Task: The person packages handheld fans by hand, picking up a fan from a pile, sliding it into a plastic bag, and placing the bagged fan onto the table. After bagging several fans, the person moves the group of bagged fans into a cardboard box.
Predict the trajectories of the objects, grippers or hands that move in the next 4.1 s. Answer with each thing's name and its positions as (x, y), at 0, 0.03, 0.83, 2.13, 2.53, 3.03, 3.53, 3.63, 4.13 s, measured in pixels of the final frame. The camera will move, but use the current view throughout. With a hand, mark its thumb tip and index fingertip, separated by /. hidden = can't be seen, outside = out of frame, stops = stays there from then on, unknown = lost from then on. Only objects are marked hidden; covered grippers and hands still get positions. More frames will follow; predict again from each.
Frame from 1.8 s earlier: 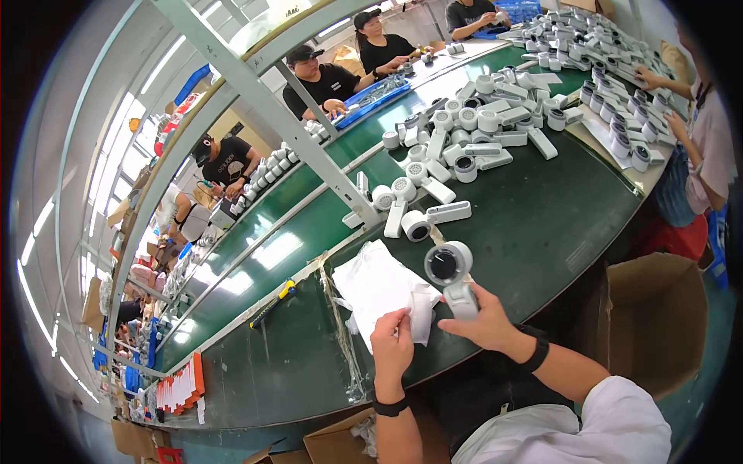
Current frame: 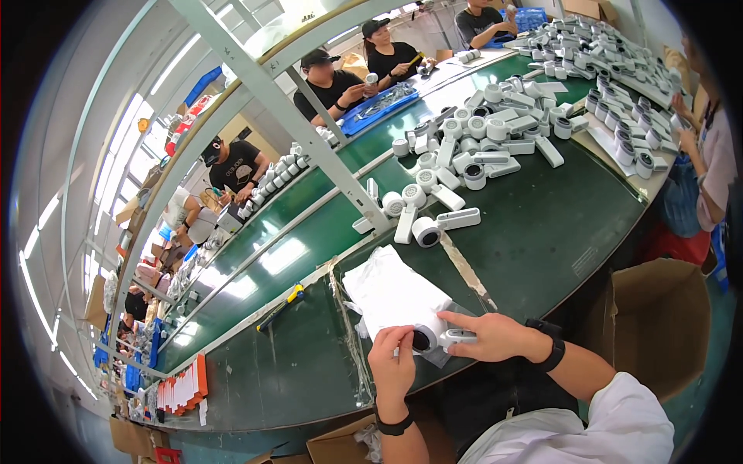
white handheld fan: (439, 338) (439, 337) (446, 316) (305, 372) stops
white handheld fan: (445, 224) (445, 224) (445, 224) (445, 225) (458, 224) (473, 313) (486, 304) (486, 307) (482, 365)
clear plastic bag: (434, 334) (434, 334) (449, 316) (301, 371) stops
left hand: (411, 333)/(410, 327) (412, 333)/(411, 328) (436, 366)/(420, 346) (341, 377)/(319, 379) (449, 353)/(444, 346) (446, 349)/(446, 342) (423, 351)/(421, 340) (428, 349)/(429, 341) (433, 340)/(439, 338)
right hand: (454, 351)/(442, 312) (453, 352)/(443, 313) (447, 333)/(452, 311) (467, 235)/(467, 213) (472, 254)/(474, 248) (453, 344)/(458, 334) (464, 329)/(469, 327) (466, 332)/(471, 327) (498, 369)/(483, 325)

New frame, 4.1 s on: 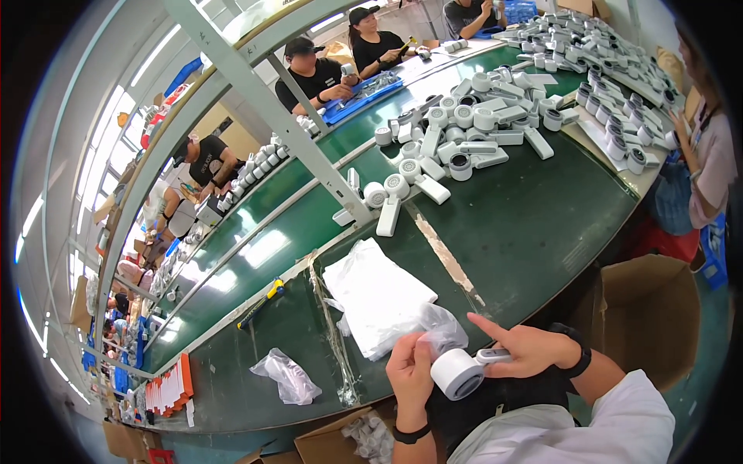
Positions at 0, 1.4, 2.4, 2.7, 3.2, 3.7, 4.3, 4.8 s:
white handheld fan: (471, 367) (425, 347) (257, 404) (272, 382) stops
white handheld fan: (423, 180) (423, 180) (423, 180) (423, 180) (423, 180) (424, 179) (477, 272) (463, 308)
clear plastic bag: (441, 331) (425, 344) (256, 404) (270, 381) stops
left hand: (418, 340)/(424, 337) (440, 362)/(435, 343) (274, 419)/(261, 423) (274, 405)/(261, 410) (366, 360)/(365, 360) (370, 360)/(370, 362) (392, 337)/(384, 333) (388, 321)/(385, 321)
right hand: (487, 369)/(470, 323) (438, 356)/(433, 329) (459, 343)/(457, 335) (460, 340)/(459, 335) (437, 247)/(444, 226) (436, 200)/(442, 185) (483, 318)/(460, 285) (462, 345)/(451, 326)

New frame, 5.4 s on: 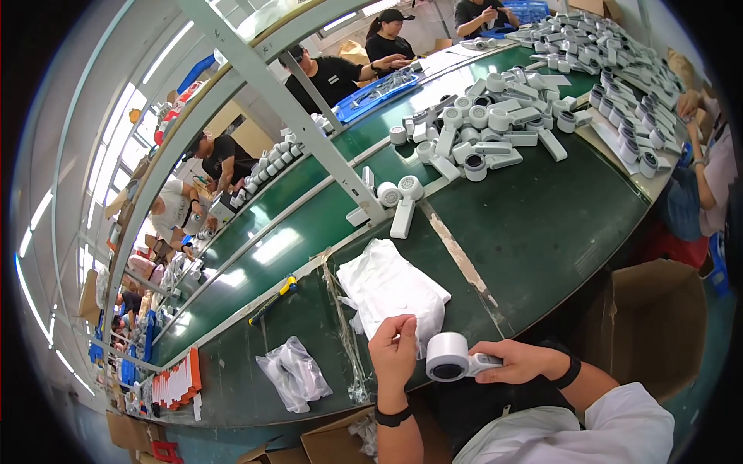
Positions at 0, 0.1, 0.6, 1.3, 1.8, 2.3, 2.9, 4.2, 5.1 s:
white handheld fan: (463, 361) (461, 359) (455, 352) (476, 289) (493, 355) (493, 374) (503, 346) (463, 369) (434, 374)
clear plastic bag: (418, 319) (420, 320) (419, 321) (434, 330) (472, 314) (485, 333) (339, 413) (366, 354) (405, 363)
left hand: (411, 319)/(411, 319) (413, 320)/(415, 320) (414, 327)/(417, 326) (403, 330)/(410, 327) (435, 323)/(437, 324) (434, 320)/(436, 322) (290, 372)/(290, 371) (328, 341)/(338, 347) (390, 349)/(397, 350)
right hand: (477, 378)/(464, 359) (477, 377)/(463, 355) (470, 363)/(446, 329) (463, 321)/(470, 305) (509, 371)/(493, 328) (509, 393)/(492, 355) (507, 379)/(498, 349) (476, 398)/(464, 367) (450, 384)/(427, 348)

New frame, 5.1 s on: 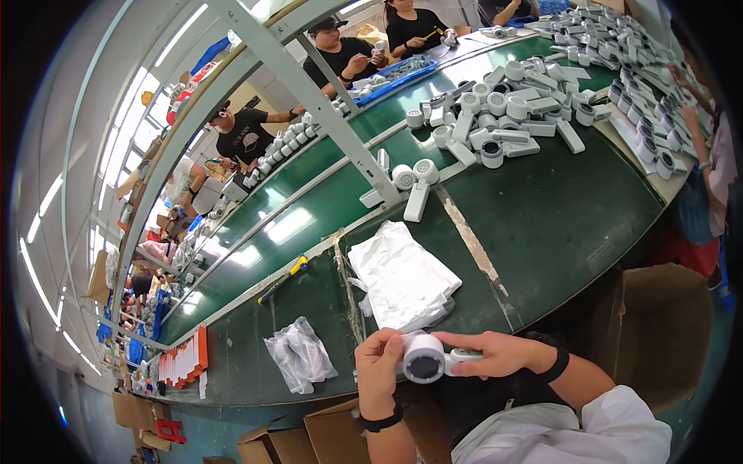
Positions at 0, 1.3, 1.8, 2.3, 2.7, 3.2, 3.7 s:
white handheld fan: (440, 361) (450, 338) (448, 344) (445, 350) (450, 335) (453, 314) (439, 330)
clear plastic bag: (412, 348) (418, 336) (426, 338) (432, 357) (437, 326) (453, 317) (436, 323)
left hand: (398, 334)/(404, 335) (427, 336)/(422, 340) (397, 330)/(403, 333) (412, 335)/(407, 336) (462, 346)/(456, 341) (440, 358)/(432, 345) (439, 352)/(442, 334)
right hand: (455, 372)/(434, 334) (458, 349)/(453, 309) unknown

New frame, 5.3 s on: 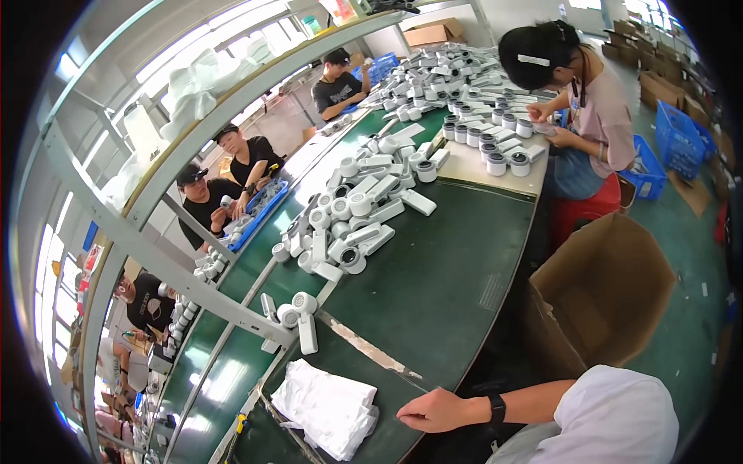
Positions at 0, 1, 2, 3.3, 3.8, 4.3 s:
white handheld fan: (306, 321) (306, 321) (328, 310) (396, 387) (392, 368) (420, 428)
clear plastic bag: hidden hidden (363, 429) (373, 420) (374, 421) (383, 414)
left hand: outside (352, 461)/(351, 461) (352, 458)/(354, 457) (360, 420)/(363, 419) (343, 432)/(349, 429) (359, 420)/(364, 417)
right hand: (406, 420)/(400, 417) (381, 325)/(378, 313) (358, 326)/(347, 309) (407, 425)/(402, 405) (397, 406)/(398, 388) (444, 428)/(407, 402)

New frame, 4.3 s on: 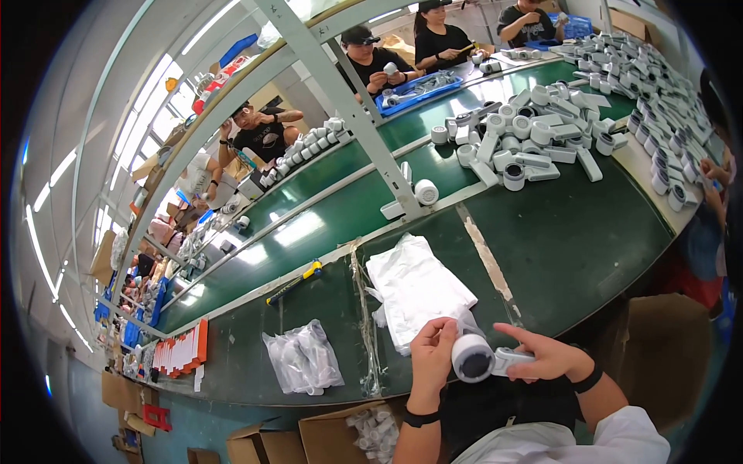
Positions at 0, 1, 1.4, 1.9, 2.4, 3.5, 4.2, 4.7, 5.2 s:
white handheld fan: (490, 361) (471, 354) (471, 329) (466, 322) (435, 351) (272, 364) stops
clear plastic bag: (464, 328) (451, 338) (457, 320) (462, 323) (435, 347) (273, 361) stops
left hand: (449, 321)/(453, 321) (444, 333)/(443, 329) (474, 343)/(470, 339) (440, 350)/(433, 338) (452, 367)/(454, 350) (279, 386)/(275, 390) (392, 354)/(393, 355) stops
right hand: (512, 374)/(497, 330) (490, 368)/(475, 330) (480, 349)/(477, 316) (477, 336)/(473, 315) (490, 329)/(487, 323) (487, 351)/(487, 348) (543, 260)/(544, 249) (544, 184)/(542, 155) (536, 186)/(540, 168)

